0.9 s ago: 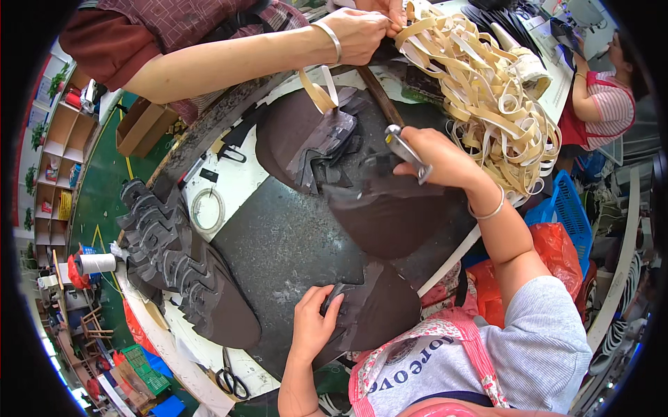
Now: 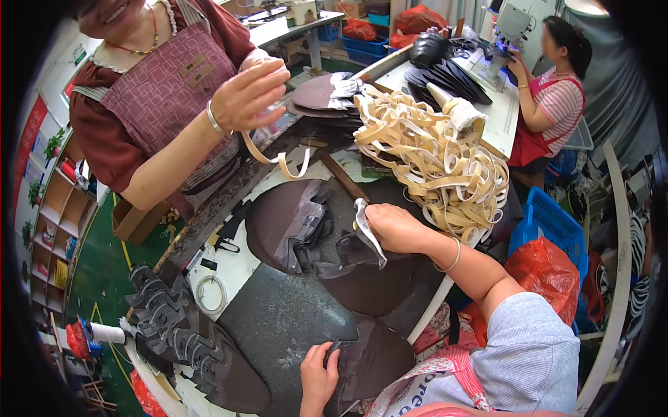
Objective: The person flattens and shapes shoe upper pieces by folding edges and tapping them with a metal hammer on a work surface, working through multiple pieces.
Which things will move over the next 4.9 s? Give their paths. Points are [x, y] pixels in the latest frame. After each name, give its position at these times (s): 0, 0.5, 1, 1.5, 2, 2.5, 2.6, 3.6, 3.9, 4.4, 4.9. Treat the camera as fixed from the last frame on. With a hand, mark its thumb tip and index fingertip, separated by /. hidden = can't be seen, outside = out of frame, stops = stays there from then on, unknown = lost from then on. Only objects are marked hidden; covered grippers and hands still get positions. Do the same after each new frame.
metal hammer: [368, 234] [357, 237] [373, 341] [384, 337] [373, 340] [370, 334] [373, 340] [376, 329] stops
brown shoe upper piece: [371, 357] [370, 354] [373, 368] [358, 360] [366, 368] [365, 365] [369, 372] [358, 360] stops
right hand: [378, 236]/[373, 226] [336, 252]/[346, 235] [374, 356]/[378, 339] [386, 348]/[376, 334] [372, 352]/[373, 336] [365, 350]/[370, 335] [368, 352]/[373, 336] [373, 342]/[364, 330] [367, 341]/[355, 331] stops

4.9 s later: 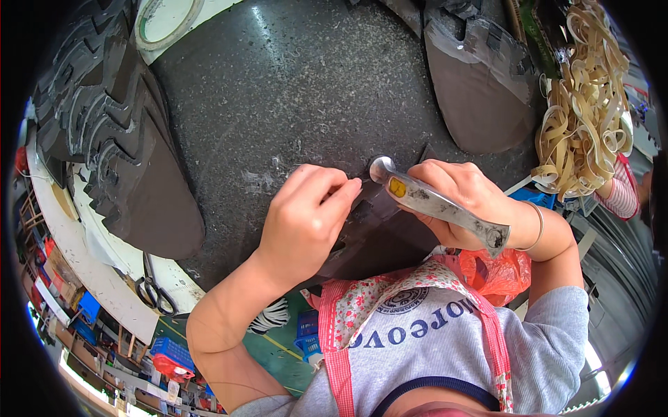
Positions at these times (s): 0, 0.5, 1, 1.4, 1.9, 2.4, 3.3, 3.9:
metal hammer: [438, 204] [431, 207] [426, 207] [429, 201] [421, 208] [410, 220] [408, 223] [404, 224]
brown shoe upper piece: [381, 232] [377, 239] [389, 241] [382, 242] [377, 247] [369, 250] [372, 254] [375, 253]
left hand: [349, 201]/[355, 183] [343, 201]/[342, 183] [347, 224]/[347, 202] [343, 218]/[340, 203] [339, 223]/[334, 207] [332, 222]/[325, 208] [338, 229]/[333, 222] [342, 235]/[337, 225]
right hand: [413, 207]/[407, 183] [423, 219]/[408, 184] [415, 217]/[400, 191] [415, 211]/[401, 186] [416, 223]/[395, 195] [412, 229]/[387, 201] [407, 232]/[381, 207] [404, 233]/[378, 208]

